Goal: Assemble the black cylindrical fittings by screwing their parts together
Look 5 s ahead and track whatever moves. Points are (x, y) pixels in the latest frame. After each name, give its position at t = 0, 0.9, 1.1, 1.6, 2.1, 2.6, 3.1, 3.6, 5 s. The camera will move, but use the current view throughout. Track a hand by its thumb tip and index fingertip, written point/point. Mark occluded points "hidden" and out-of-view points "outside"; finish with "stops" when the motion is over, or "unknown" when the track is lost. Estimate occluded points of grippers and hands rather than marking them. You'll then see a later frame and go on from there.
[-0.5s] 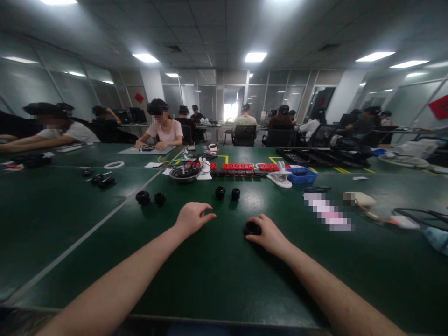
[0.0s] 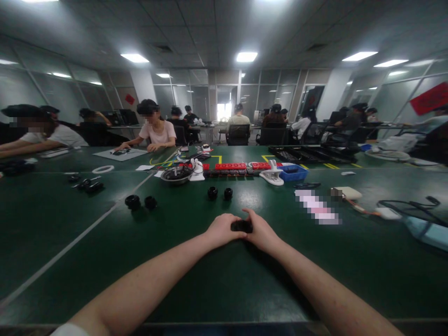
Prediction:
black cylindrical fitting: (212, 193) (212, 193) (212, 193) (212, 193) (212, 193) (212, 193) (212, 193) (212, 193) (218, 236)
black cylindrical fitting: (242, 226) hidden hidden (171, 200) (144, 192) (147, 197) (148, 197) hidden hidden
left hand: (247, 236)/(243, 222) (211, 224)/(215, 216) (194, 220)/(197, 212) (169, 209)/(174, 196) (153, 194)/(146, 187) (156, 202)/(149, 196) (157, 203)/(148, 191) (209, 207)/(203, 186) (224, 243)/(229, 227)
right hand: (243, 236)/(243, 210) (244, 226)/(245, 207) (245, 223)/(244, 211) (250, 213)/(248, 215) (250, 214)/(248, 217) (248, 217)/(247, 221) stops

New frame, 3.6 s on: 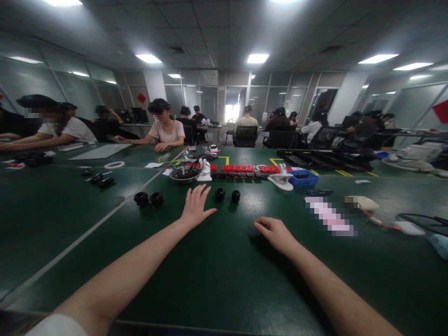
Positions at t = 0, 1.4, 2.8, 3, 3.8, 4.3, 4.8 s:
black cylindrical fitting: (220, 194) (225, 239) hidden (241, 245) (242, 241) stops
left hand: (216, 208)/(211, 187) (231, 247)/(236, 230) (247, 263)/(258, 231) (249, 273)/(245, 216) (242, 258)/(241, 238) (243, 256)/(239, 237) (243, 257)/(238, 237)

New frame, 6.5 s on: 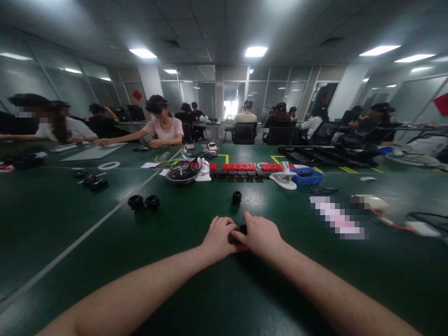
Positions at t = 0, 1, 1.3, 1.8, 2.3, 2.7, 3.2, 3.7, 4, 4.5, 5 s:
black cylindrical fitting: (239, 233) (236, 234) (235, 235) (234, 233) (234, 225) (235, 225) (235, 226) (239, 233) (238, 236) (234, 242) (232, 228)
left hand: (246, 248)/(238, 234) (237, 239)/(239, 230) (242, 241)/(239, 231) (239, 240)/(235, 227) (237, 236)/(230, 225) (239, 236)/(230, 226) (239, 238)/(231, 226) (240, 246)/(235, 235) (239, 248)/(239, 237) (237, 242)/(237, 233) (237, 236)/(232, 228)
right hand: (236, 231)/(245, 224) (225, 243)/(228, 215) (226, 244)/(225, 220) (228, 248)/(227, 227) (234, 233)/(240, 225) (237, 229)/(241, 222) (237, 228)/(241, 220) (232, 239)/(237, 223) (230, 245)/(233, 229) (227, 255)/(226, 239) (230, 247)/(230, 236)

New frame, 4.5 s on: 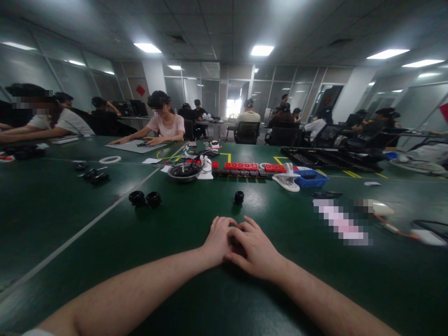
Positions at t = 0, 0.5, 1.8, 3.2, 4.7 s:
black cylindrical fitting: (236, 243) (234, 228) (241, 229) stops
black cylindrical fitting: (153, 199) (153, 199) (152, 196) (140, 196) (140, 196)
left hand: (239, 243)/(239, 233) (239, 237)/(234, 228) (162, 192)/(149, 186) (219, 228)/(214, 203) (241, 242)/(236, 229)
right hand: (229, 256)/(229, 240) (233, 248)/(233, 237) (238, 229)/(245, 224) (238, 229)/(245, 222) (240, 230)/(242, 213)

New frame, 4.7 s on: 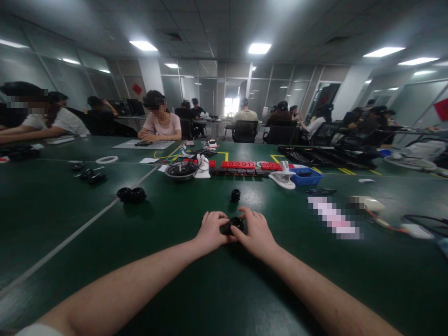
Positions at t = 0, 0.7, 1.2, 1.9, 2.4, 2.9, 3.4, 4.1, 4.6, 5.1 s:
left hand: (236, 238)/(232, 226) (235, 239)/(232, 226) (236, 240)/(233, 225) (233, 237)/(233, 225) (233, 233)/(229, 226) (233, 232)/(226, 223) (230, 236)/(227, 217) (229, 234)/(229, 220) stops
right hand: (235, 227)/(237, 211) (228, 224)/(229, 219) (228, 224)/(227, 221) (232, 231)/(222, 222) (235, 233)/(231, 231) (238, 226)/(237, 224) (231, 230)/(237, 219) (233, 227)/(238, 220) (236, 226)/(236, 220) (233, 222)/(232, 215)

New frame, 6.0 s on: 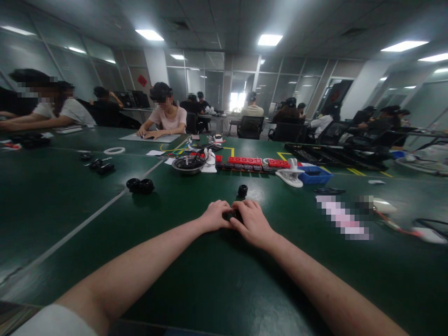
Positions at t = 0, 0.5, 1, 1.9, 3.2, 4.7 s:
left hand: (235, 225)/(233, 216) (235, 225)/(233, 217) (236, 225)/(232, 213) (236, 225)/(232, 213) (241, 233)/(238, 221) (239, 232)/(237, 221)
right hand: (231, 218)/(231, 210) (227, 236)/(228, 223) (239, 224)/(241, 216) (244, 217)/(242, 213) (236, 220)/(238, 215) (242, 232)/(239, 228)

